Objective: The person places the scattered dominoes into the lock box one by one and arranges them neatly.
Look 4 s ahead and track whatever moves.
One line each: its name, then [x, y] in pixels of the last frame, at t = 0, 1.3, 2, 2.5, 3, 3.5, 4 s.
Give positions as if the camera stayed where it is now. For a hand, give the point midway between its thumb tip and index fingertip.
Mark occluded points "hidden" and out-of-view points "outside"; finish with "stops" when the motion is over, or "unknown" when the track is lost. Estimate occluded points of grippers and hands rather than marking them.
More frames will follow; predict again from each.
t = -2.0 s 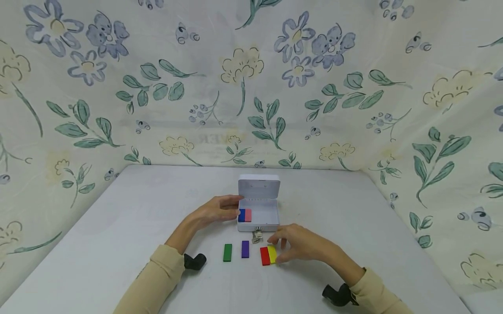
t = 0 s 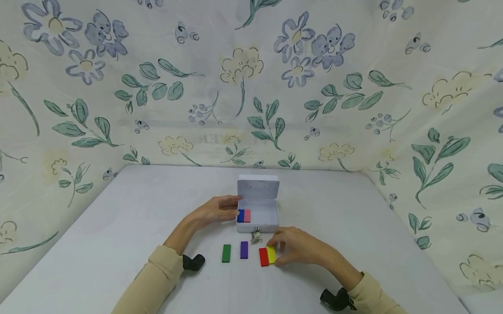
yellow domino: [271, 255] [274, 241] [271, 231] [271, 226] [270, 219] [266, 216] [264, 214]
right hand: [266, 257] [269, 243] [264, 234] [265, 228] [264, 222] [260, 218] [258, 216]

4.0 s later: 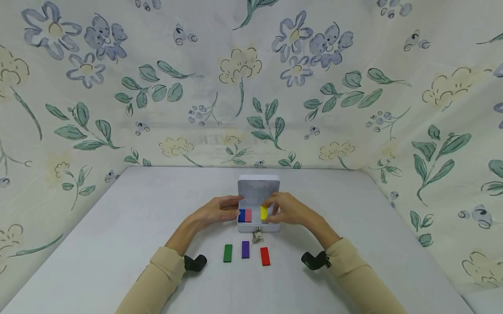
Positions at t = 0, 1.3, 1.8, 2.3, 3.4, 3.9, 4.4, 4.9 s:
yellow domino: [264, 214] [256, 215] stops
right hand: [258, 215] [251, 216] stops

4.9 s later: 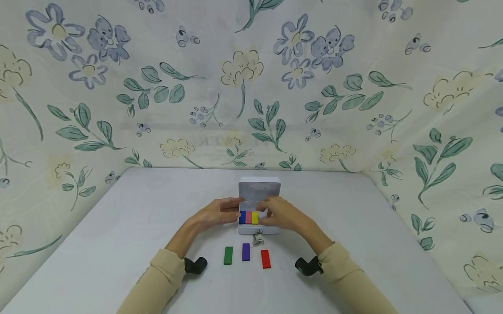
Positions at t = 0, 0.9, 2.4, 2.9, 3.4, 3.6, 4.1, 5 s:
right hand: [252, 217] [256, 227] [262, 253] [260, 259] stops

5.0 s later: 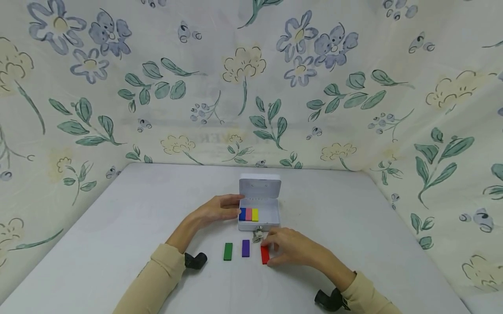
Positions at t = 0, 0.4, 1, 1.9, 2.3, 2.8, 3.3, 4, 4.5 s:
red domino: [265, 255] [267, 253] [270, 243] [271, 226] [269, 221] [266, 216] stops
right hand: [259, 257] [260, 255] [264, 245] [265, 227] [263, 222] [261, 218] [260, 217] stops

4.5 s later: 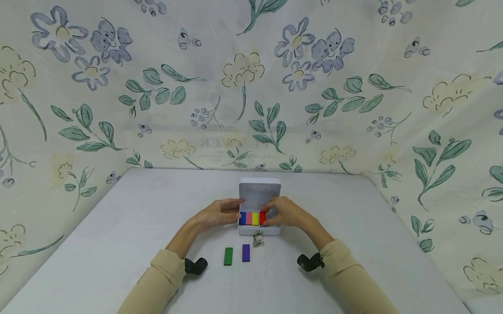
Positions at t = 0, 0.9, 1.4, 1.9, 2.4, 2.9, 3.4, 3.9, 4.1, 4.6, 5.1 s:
right hand: [257, 219] [256, 219] [256, 220] [256, 220] [256, 219] [256, 219] [257, 217] [258, 219] [257, 221] [258, 227] [256, 234]

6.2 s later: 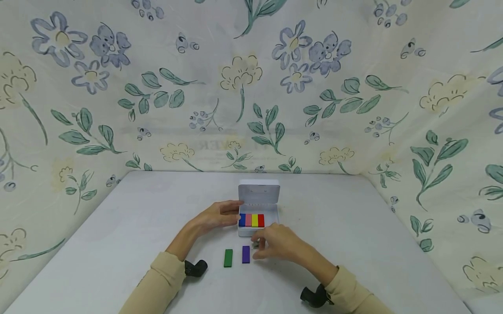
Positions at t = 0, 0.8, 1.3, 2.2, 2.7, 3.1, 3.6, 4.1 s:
purple domino: [246, 255] [246, 255] [246, 254] [247, 253] [251, 248] [256, 241] [262, 235] [267, 231]

